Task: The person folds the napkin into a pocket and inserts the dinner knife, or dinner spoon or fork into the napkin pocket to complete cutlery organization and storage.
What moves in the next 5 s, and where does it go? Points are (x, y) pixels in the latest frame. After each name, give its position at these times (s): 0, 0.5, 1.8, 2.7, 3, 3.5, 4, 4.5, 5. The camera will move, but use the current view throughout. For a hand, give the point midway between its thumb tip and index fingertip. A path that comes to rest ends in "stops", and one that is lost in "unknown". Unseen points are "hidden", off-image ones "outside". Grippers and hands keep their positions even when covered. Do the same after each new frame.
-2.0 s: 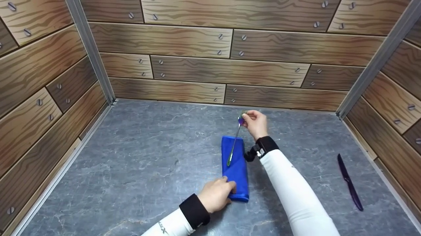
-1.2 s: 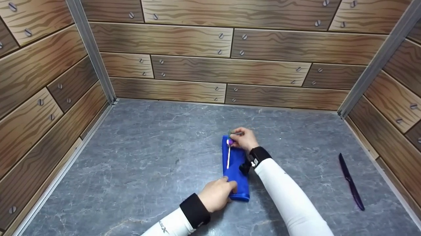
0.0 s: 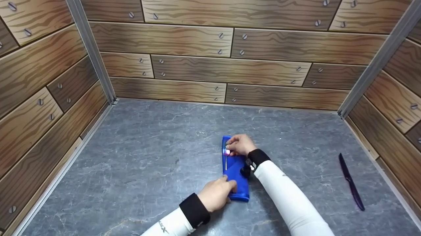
right hand: (232, 149) (233, 151) (261, 143) (346, 158) (352, 165) (351, 171) (346, 170) (345, 169) (343, 169)

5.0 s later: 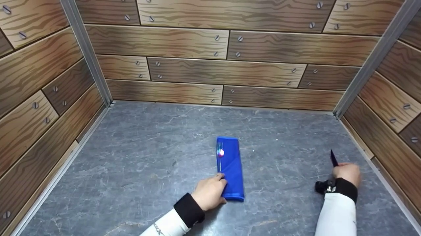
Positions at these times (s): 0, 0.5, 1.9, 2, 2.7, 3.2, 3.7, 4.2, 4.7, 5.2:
dark purple dinner knife: (341, 178) (332, 160) (272, 140) (265, 142) (239, 155) (237, 159) (237, 152) (237, 135) (236, 142) (232, 151)
left hand: (232, 193) (232, 193) (238, 173) (238, 172) (242, 179) (243, 182) (242, 182) (234, 196) stops
right hand: (339, 169) (333, 154) (281, 134) (275, 136) (247, 147) (247, 134) (244, 127) (250, 114) (247, 121) (240, 132)

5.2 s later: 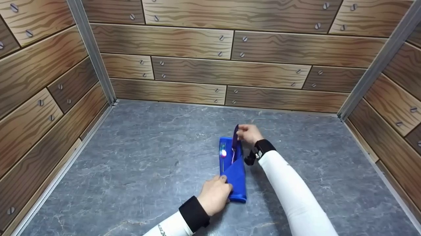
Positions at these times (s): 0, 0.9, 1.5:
dark purple dinner knife: (234, 152) (233, 161) hidden
right hand: (243, 133) (240, 145) unknown

